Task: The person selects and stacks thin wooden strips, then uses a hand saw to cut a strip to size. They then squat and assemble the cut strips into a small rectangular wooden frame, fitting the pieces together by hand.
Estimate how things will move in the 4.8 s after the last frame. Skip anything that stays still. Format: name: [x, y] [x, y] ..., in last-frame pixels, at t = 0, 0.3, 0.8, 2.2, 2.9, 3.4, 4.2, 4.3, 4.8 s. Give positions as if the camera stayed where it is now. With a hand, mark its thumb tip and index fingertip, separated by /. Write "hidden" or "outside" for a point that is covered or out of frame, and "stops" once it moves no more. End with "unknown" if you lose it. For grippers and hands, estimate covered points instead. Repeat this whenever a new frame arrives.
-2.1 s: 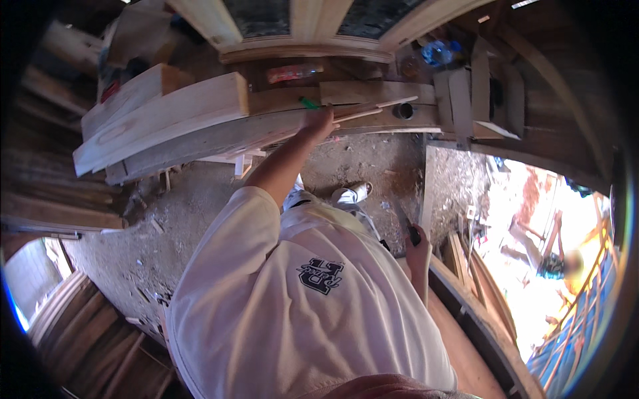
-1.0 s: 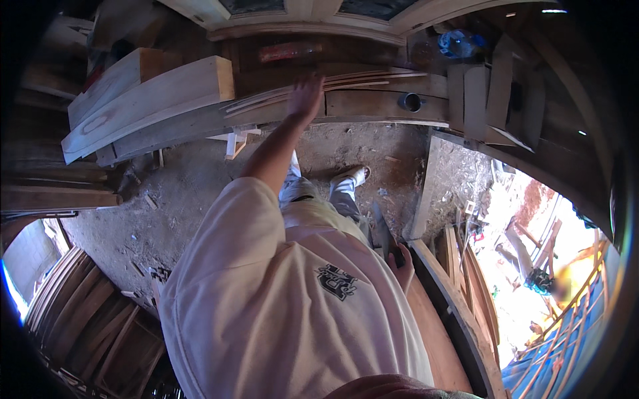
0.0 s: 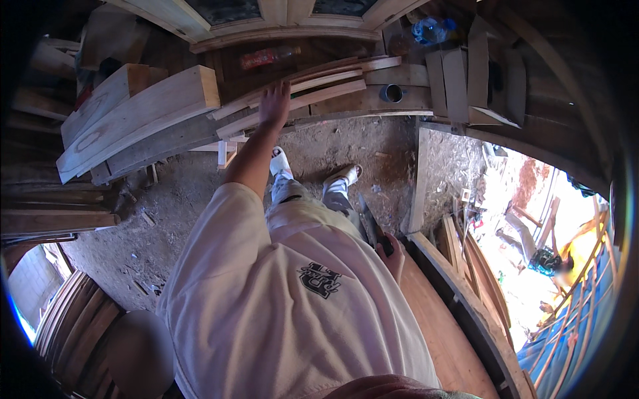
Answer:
hand saw with black and wood handle: [373, 226] [373, 227] [386, 220] [398, 307] [418, 288] [421, 284] [423, 324] [427, 322] [428, 308]
short flat wooden strip: [294, 104] [294, 103] [361, 128] [395, 284] [415, 263] [421, 254] [412, 235] [412, 235] [405, 237]
left hand: [285, 96]/[286, 84] [287, 95]/[287, 87] [323, 147]/[324, 143] [382, 289]/[369, 286] [452, 273]/[424, 284] [450, 274]/[422, 282] [418, 266]/[418, 251] [418, 267]/[418, 253] [410, 271]/[410, 266]
right hand: [378, 245]/[387, 234] [378, 244]/[387, 234] [413, 216]/[412, 207] [426, 300]/[424, 296] [443, 288]/[443, 287] [445, 287]/[444, 285] [395, 334]/[402, 339] [400, 335]/[408, 338] [400, 319]/[412, 323]

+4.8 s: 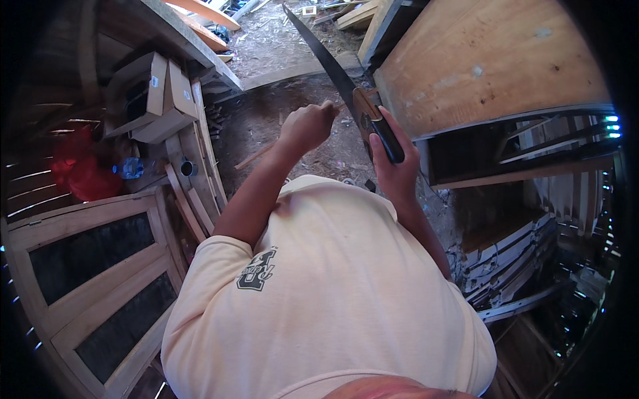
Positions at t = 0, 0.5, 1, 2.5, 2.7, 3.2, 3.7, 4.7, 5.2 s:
hand saw with black and wood handle: [351, 95] [354, 92] [362, 115] [362, 149] [352, 149] [319, 155] [303, 159] [293, 167] [291, 162]
short flat wooden strip: [290, 135] [294, 131] [309, 95] [240, 195] [230, 201] [224, 215] [220, 231] [197, 231] [206, 227]
bundle of long thin wooden strips: [189, 207] [189, 207] [189, 207] [189, 207] [189, 207] [189, 207] [189, 207] [176, 226] [187, 218]
left hand: [329, 115]/[327, 114] [331, 114]/[330, 113] [305, 99]/[298, 102] [252, 189]/[238, 190] [236, 199]/[225, 197] [228, 210]/[217, 205] [223, 225]/[217, 220] [204, 225]/[191, 231] [213, 221]/[201, 225]
right hand: [371, 138]/[383, 112] [373, 132]/[384, 107] [361, 141]/[371, 118] [381, 150]/[379, 140] [372, 150]/[372, 142] [340, 157]/[342, 149] [321, 162]/[326, 153] [309, 169]/[314, 157] [307, 165]/[312, 152]

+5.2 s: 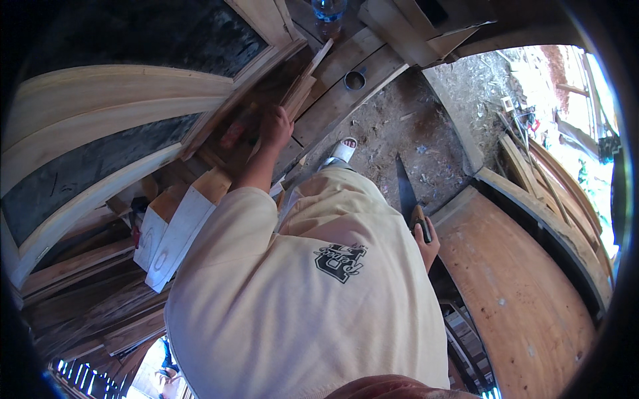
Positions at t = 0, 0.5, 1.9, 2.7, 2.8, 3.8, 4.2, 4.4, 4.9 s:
hand saw with black and wood handle: [410, 201] [414, 200] [405, 210] [394, 219] [393, 218] [391, 223] [390, 224] [381, 231] [371, 270]
short flat wooden strip: [281, 116] [283, 111] [200, 269] [154, 236] [154, 237] [150, 242] [150, 241] [147, 239] [147, 255]
bundle of long thin wooden strips: [290, 100] [289, 98] [208, 279] [158, 234] [158, 234] [152, 248] stops
left hand: [291, 120]/[279, 110] [283, 117]/[279, 109] [206, 262]/[195, 258] [159, 235]/[155, 231] [158, 236]/[154, 231] [155, 238]/[150, 234] [156, 237]/[147, 237] [160, 238]/[148, 238] [155, 252]/[145, 251]
right hand: [418, 224]/[426, 218] [421, 225]/[429, 218] [415, 219]/[419, 210] [403, 227]/[408, 220] [402, 227]/[407, 221] [398, 226]/[404, 220] [394, 232]/[399, 226] [389, 241]/[394, 235] [373, 275]/[378, 269]

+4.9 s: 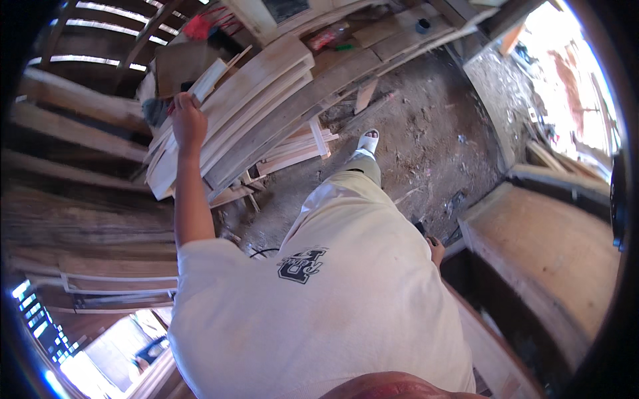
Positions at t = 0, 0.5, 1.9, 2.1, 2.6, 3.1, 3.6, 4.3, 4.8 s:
hand saw with black and wood handle: [423, 232] [395, 259] [312, 275] [314, 289] [334, 306] [357, 336] [375, 329] [363, 339] [356, 346]
short flat wooden strip: [187, 105] [381, 135] [399, 328] [386, 355] [377, 368] [383, 363] [370, 346] [366, 340] [368, 340]
left hand: [197, 108]/[188, 98] [402, 143]/[387, 135] [390, 326]/[396, 327] [378, 352]/[383, 354] [370, 365]/[369, 363] [379, 358]/[376, 360] [369, 344]/[367, 343] [364, 336]/[357, 336] [362, 334]/[360, 334]
right hand: [426, 236]/[431, 233] [388, 260]/[388, 263] [309, 279]/[304, 274] [309, 291]/[306, 289] [326, 306]/[329, 303] [357, 338]/[353, 329] [383, 333]/[380, 324] [371, 344]/[367, 336] [363, 349]/[357, 343]

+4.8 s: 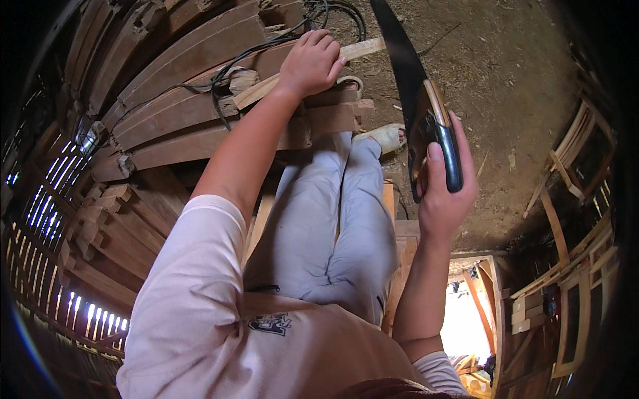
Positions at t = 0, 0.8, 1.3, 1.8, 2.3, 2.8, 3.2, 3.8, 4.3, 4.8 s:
hand saw with black and wood handle: [417, 95] [363, 48] [356, 40] [390, 99] [399, 133] [399, 131] [403, 127] [385, 93] [397, 119] [376, 65]
right hand: [431, 146]/[447, 121] [376, 76]/[391, 56] [372, 62]/[386, 45] [419, 162]/[434, 126] [415, 212]/[435, 178] [414, 209]/[431, 177] [422, 199]/[439, 168] [404, 154]/[418, 123] [413, 188]/[428, 157] [393, 118]/[406, 90]

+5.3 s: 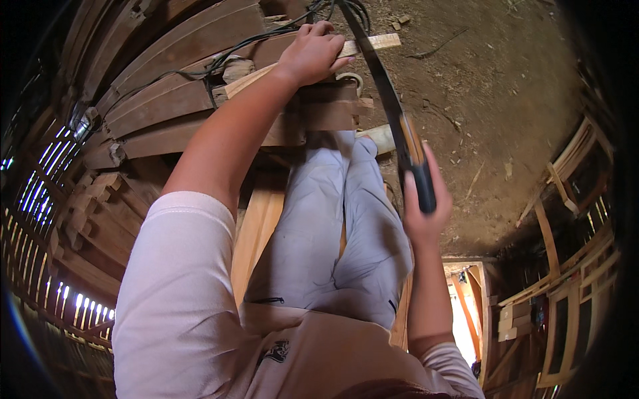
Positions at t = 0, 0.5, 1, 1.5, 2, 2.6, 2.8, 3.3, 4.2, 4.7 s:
hand saw with black and wood handle: [395, 112] [403, 152] [394, 120] [401, 146] [387, 101] [386, 102] [401, 133] [400, 138] [392, 112] [376, 62]
right hand: [408, 173]/[425, 143] [414, 232]/[432, 202] [405, 192]/[428, 166] [406, 237]/[416, 240] [399, 182]/[404, 194] [400, 183]/[403, 192] [410, 211]/[412, 221] [411, 216]/[413, 223] [398, 203]/[403, 206] [394, 123]/[399, 139]

